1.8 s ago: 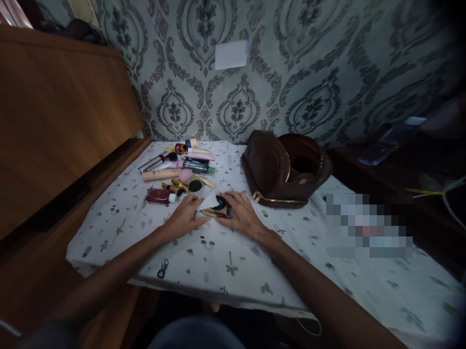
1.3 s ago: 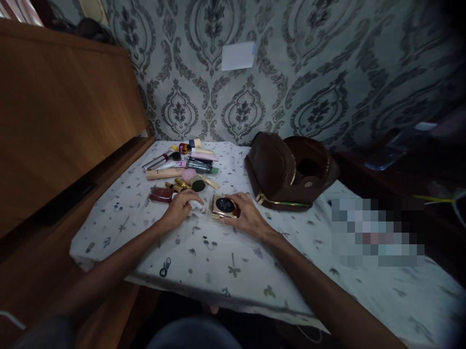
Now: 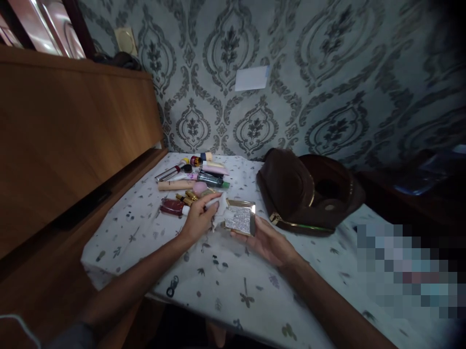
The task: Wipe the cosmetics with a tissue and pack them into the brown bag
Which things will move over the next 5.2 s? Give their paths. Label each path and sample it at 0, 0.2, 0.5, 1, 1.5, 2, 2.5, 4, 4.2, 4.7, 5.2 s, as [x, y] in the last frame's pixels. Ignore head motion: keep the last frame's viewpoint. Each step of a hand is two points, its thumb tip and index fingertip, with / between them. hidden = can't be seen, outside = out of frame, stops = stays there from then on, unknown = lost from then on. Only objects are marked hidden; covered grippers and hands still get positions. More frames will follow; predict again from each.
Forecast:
square gold compact case: [240, 218] [243, 220] [249, 214] [243, 213] [237, 222] [238, 226] [233, 220] [243, 232] [248, 240] [246, 236] [236, 221]
white tissue: [218, 208] [224, 210] [230, 224] [228, 211] [224, 215] [232, 217] [223, 214] [234, 223] [246, 233] [243, 228] [222, 209]
left hand: [219, 202]/[224, 194] [225, 206]/[229, 196] [228, 217]/[238, 208] [227, 208]/[236, 201] [221, 208]/[234, 205] [225, 218]/[241, 212] [218, 211]/[232, 207] [225, 226]/[243, 219] [239, 240]/[257, 230] [240, 237]/[254, 231] [218, 215]/[229, 205]
right hand: [252, 216]/[236, 212] [247, 214]/[237, 212] [255, 206]/[243, 206] [251, 211]/[239, 206] [239, 229]/[231, 209] [234, 235]/[228, 207] [232, 230]/[227, 223] [234, 242]/[228, 212] [232, 245]/[230, 208] [234, 239]/[235, 217] [235, 229]/[234, 220]

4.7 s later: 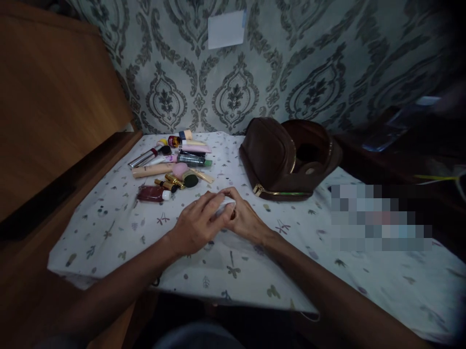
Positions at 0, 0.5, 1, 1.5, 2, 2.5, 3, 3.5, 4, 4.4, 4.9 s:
square gold compact case: [229, 212] [219, 199] [223, 203] [224, 200] [225, 197] [220, 204] [230, 191] [236, 192] [221, 204] [226, 194] [221, 201]
white tissue: [224, 206] [202, 188] [213, 199] [211, 195] [209, 196] [212, 194] [218, 201] [224, 208] [211, 193] [212, 198] [210, 194]
left hand: [221, 216]/[235, 206] [198, 196]/[208, 183] [209, 204]/[220, 192] [205, 200]/[219, 187] [204, 198]/[216, 181] [204, 201]/[220, 184] [227, 223]/[246, 219] [215, 212]/[232, 212] [205, 203]/[221, 188] stops
right hand: [217, 217]/[217, 195] [217, 207]/[216, 198] [217, 207]/[216, 204] [216, 204]/[219, 203] [232, 180]/[218, 186] [227, 183]/[212, 197] [244, 174]/[218, 181] [245, 173]/[222, 179] [229, 187]/[214, 196] [215, 217]/[217, 179] [212, 218]/[214, 189]

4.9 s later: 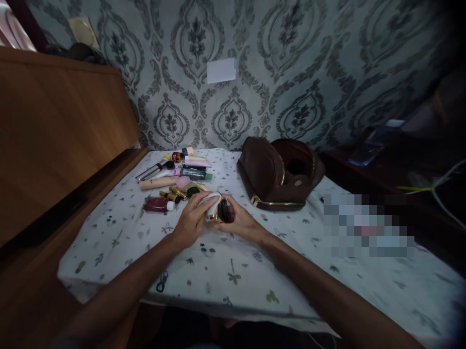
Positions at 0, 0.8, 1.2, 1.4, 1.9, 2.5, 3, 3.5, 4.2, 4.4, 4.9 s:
square gold compact case: [221, 210] [222, 213] [225, 207] [218, 217] [228, 203] [222, 202] [223, 208] [227, 198] [221, 211] [220, 214] [220, 205]
white tissue: [211, 203] [213, 206] [220, 209] [213, 204] [215, 215] [214, 219] [208, 202] [208, 201] [212, 207] [217, 208] [225, 221]
left hand: [205, 209]/[220, 196] [207, 212]/[224, 201] [211, 214]/[230, 204] [207, 210]/[223, 196] [207, 212]/[220, 196] [209, 214]/[218, 200] [204, 201]/[213, 190] [202, 204]/[214, 196] [205, 211]/[222, 203] [208, 212]/[223, 203] [218, 225]/[238, 219]
right hand: [213, 225]/[215, 199] [212, 229]/[215, 204] [216, 223]/[220, 197] [216, 231]/[214, 202] [225, 205]/[232, 187] [223, 205]/[231, 203] [222, 208]/[231, 207] [231, 196]/[231, 199] [218, 226]/[219, 194] [217, 230]/[217, 197] [218, 224]/[223, 197]

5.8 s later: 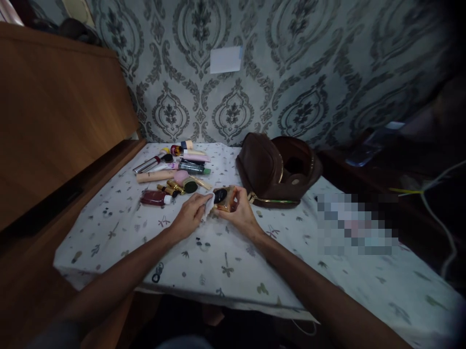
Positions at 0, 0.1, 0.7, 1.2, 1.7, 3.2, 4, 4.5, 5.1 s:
square gold compact case: [224, 200] [224, 199] [209, 211] [216, 203] [229, 195] [213, 220] [217, 205] [218, 198] [219, 194]
white tissue: [208, 207] [208, 207] [208, 199] [212, 210] [213, 207] [205, 211] [203, 208] [198, 201] [203, 200]
left hand: [204, 206]/[215, 196] [203, 206]/[214, 196] [202, 202]/[217, 192] [206, 209]/[222, 215] [205, 209]/[224, 209] [200, 212]/[214, 207] [200, 204]/[209, 194] [203, 201]/[204, 188] [216, 210]/[204, 181]
right hand: [212, 211]/[229, 190] [213, 212]/[228, 188] [208, 225]/[210, 194] [209, 221]/[216, 186] [227, 197]/[225, 190] [215, 236]/[209, 193] [216, 215]/[222, 196] [220, 206]/[222, 191] [224, 202]/[223, 190]

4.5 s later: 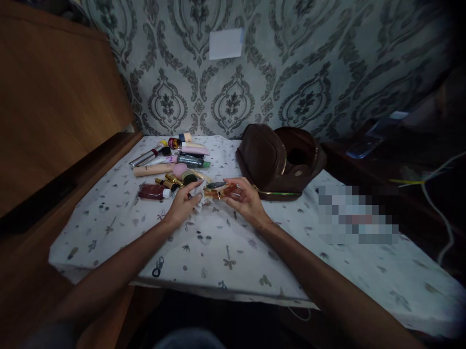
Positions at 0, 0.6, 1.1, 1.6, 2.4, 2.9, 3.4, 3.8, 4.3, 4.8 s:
white tissue: [197, 194] [203, 192] [204, 195] [210, 200] [221, 206] [216, 194] [203, 199] [201, 194] [202, 198] [202, 202]
left hand: [203, 194]/[204, 180] [217, 202]/[204, 173] [212, 196]/[207, 179] [210, 200]/[212, 190] [209, 209]/[221, 200] [200, 197]/[218, 182] [198, 195]/[204, 184] [200, 193]/[204, 180] [205, 200]/[208, 176] [205, 191]/[207, 178]
right hand: [221, 198]/[223, 183] [225, 194]/[224, 182] [227, 191]/[224, 188] [227, 188]/[232, 181] [230, 188]/[242, 180] [223, 199]/[222, 197] [225, 188]/[232, 192] [219, 196]/[221, 181] [223, 190]/[227, 182] [225, 190]/[230, 187]

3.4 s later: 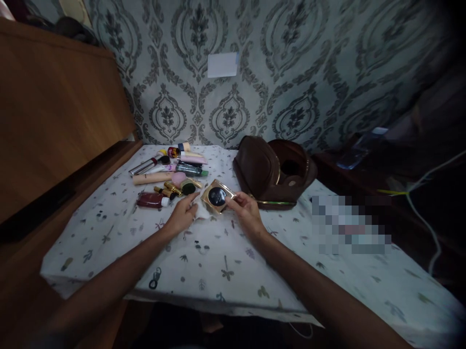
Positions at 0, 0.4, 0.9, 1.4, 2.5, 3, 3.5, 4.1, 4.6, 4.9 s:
square gold compact case: [218, 197] [215, 203] [218, 203] [216, 202] [214, 202] [217, 203] [220, 213] [216, 213] [219, 202] [214, 206]
white tissue: [202, 208] [199, 204] [200, 207] [200, 212] [197, 205] [201, 205] [217, 208] [206, 211] [203, 209] [198, 210]
left hand: [197, 204]/[202, 193] [199, 202]/[203, 189] [203, 209]/[206, 186] [204, 201]/[206, 187] [199, 193]/[200, 195] [203, 196]/[209, 193] [212, 210]/[220, 200] [205, 203]/[210, 193] [204, 200]/[209, 198] [199, 197]/[205, 190]
right hand: [223, 198]/[230, 202] [217, 205]/[219, 191] [221, 200]/[225, 192] [223, 200]/[228, 196] [217, 207]/[218, 189] [218, 208]/[216, 189] [214, 217]/[214, 197] [213, 215]/[215, 192] [222, 198]/[223, 198] [214, 208]/[217, 194]

